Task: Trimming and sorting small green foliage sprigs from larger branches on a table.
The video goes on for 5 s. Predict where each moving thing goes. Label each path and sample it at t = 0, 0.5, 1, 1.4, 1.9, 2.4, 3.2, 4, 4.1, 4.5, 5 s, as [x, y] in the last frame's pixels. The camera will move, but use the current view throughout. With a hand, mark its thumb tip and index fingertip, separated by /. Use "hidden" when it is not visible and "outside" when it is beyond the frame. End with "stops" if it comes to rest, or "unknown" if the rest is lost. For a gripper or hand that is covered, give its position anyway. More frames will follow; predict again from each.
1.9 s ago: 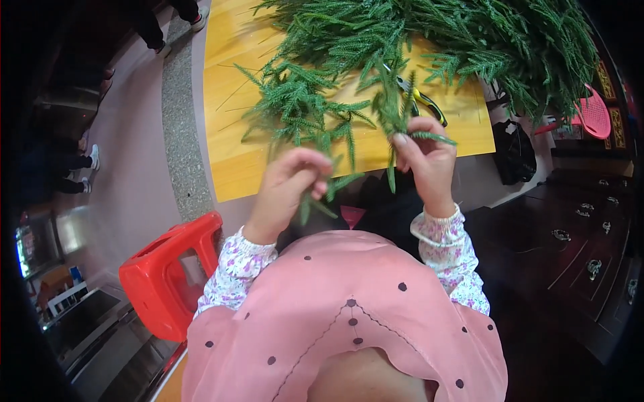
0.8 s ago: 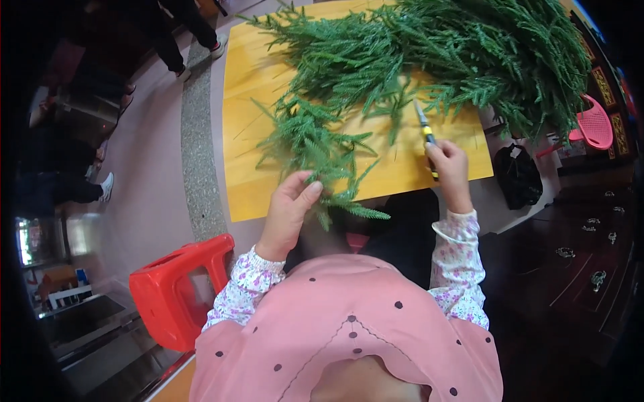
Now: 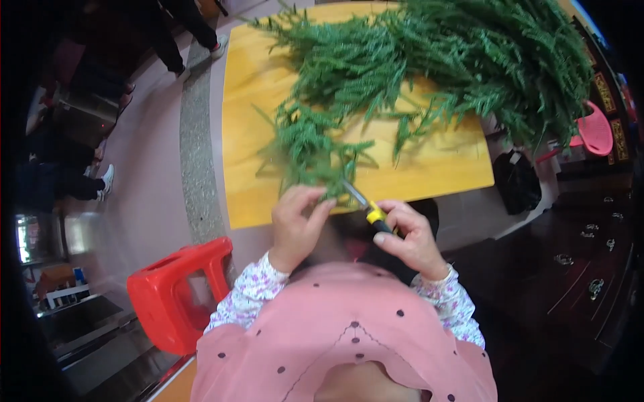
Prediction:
yellow and black pliers: [372, 212] [359, 202] [352, 172] [370, 145] [373, 218] [366, 231] [368, 230] [367, 223] [365, 223] [370, 217] [372, 176]
small bunch of green foliage: [327, 181] [339, 196] [340, 196] [330, 184] [321, 189] [318, 197] [315, 193] [315, 192] [314, 192] [325, 191] [334, 160]
left hand: [329, 203]/[321, 193] [336, 202]/[337, 193] [329, 189]/[339, 190] [320, 174]/[328, 185] [319, 193]/[321, 195] [327, 207]/[320, 202] [324, 210]/[318, 204] [345, 219]/[340, 214] [348, 221]/[344, 216] [354, 218]/[346, 215] [362, 177]/[354, 175]
right hand: [378, 239]/[389, 234] [366, 230]/[379, 222] [361, 206]/[370, 199] [385, 181]/[369, 176] [382, 254]/[398, 241] [371, 262]/[391, 248] [372, 263]/[391, 249] [368, 255]/[384, 243] [367, 254]/[382, 242] [370, 238]/[378, 220] [371, 185]/[375, 155]

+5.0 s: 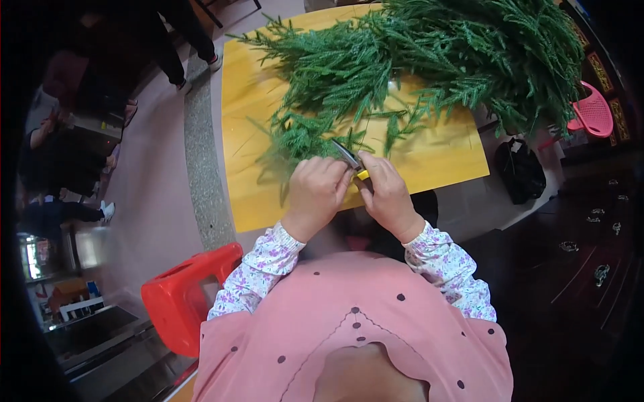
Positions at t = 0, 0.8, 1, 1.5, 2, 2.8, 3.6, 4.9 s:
yellow and black pliers: [359, 171] [366, 161] [385, 151] [423, 128] [436, 132] hidden [441, 140] [441, 140]
small bunch of green foliage: [322, 159] [324, 160] [320, 162] [279, 163] [228, 164] [255, 159] [303, 166] [221, 185]
forked green sprig: [401, 124] [401, 124] [401, 124] [401, 124] [401, 124] [416, 110] [331, 152] hidden
left hand: [351, 172]/[343, 171] [344, 157]/[338, 156] [339, 161]/[333, 159] [259, 145]/[278, 146] [190, 161]/[207, 157] [249, 158]/[253, 150] [308, 170]/[303, 153] [197, 200]/[195, 198]
right hand: [362, 179]/[361, 151] [365, 178]/[362, 153] [392, 165]/[389, 139] [428, 137]/[431, 122] [435, 137]/[443, 124] [421, 112]/[423, 102] [357, 179]/[351, 170] [476, 138]/[479, 135]

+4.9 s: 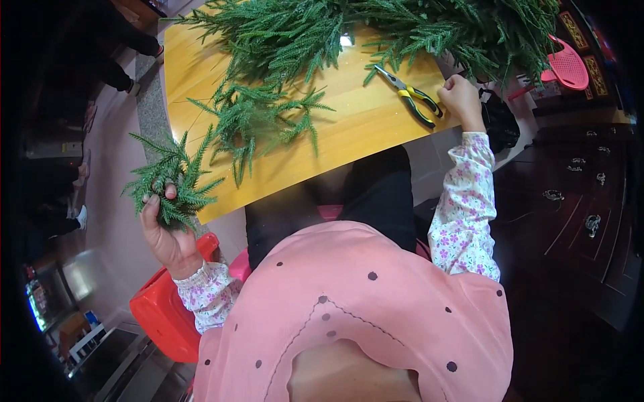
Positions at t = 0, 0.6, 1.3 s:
left hand: [152, 202]/[149, 200] [161, 189]/[160, 176] [155, 193]/[151, 179]
right hand: [444, 91]/[447, 87] [372, 97]/[370, 88] [355, 98]/[350, 91]

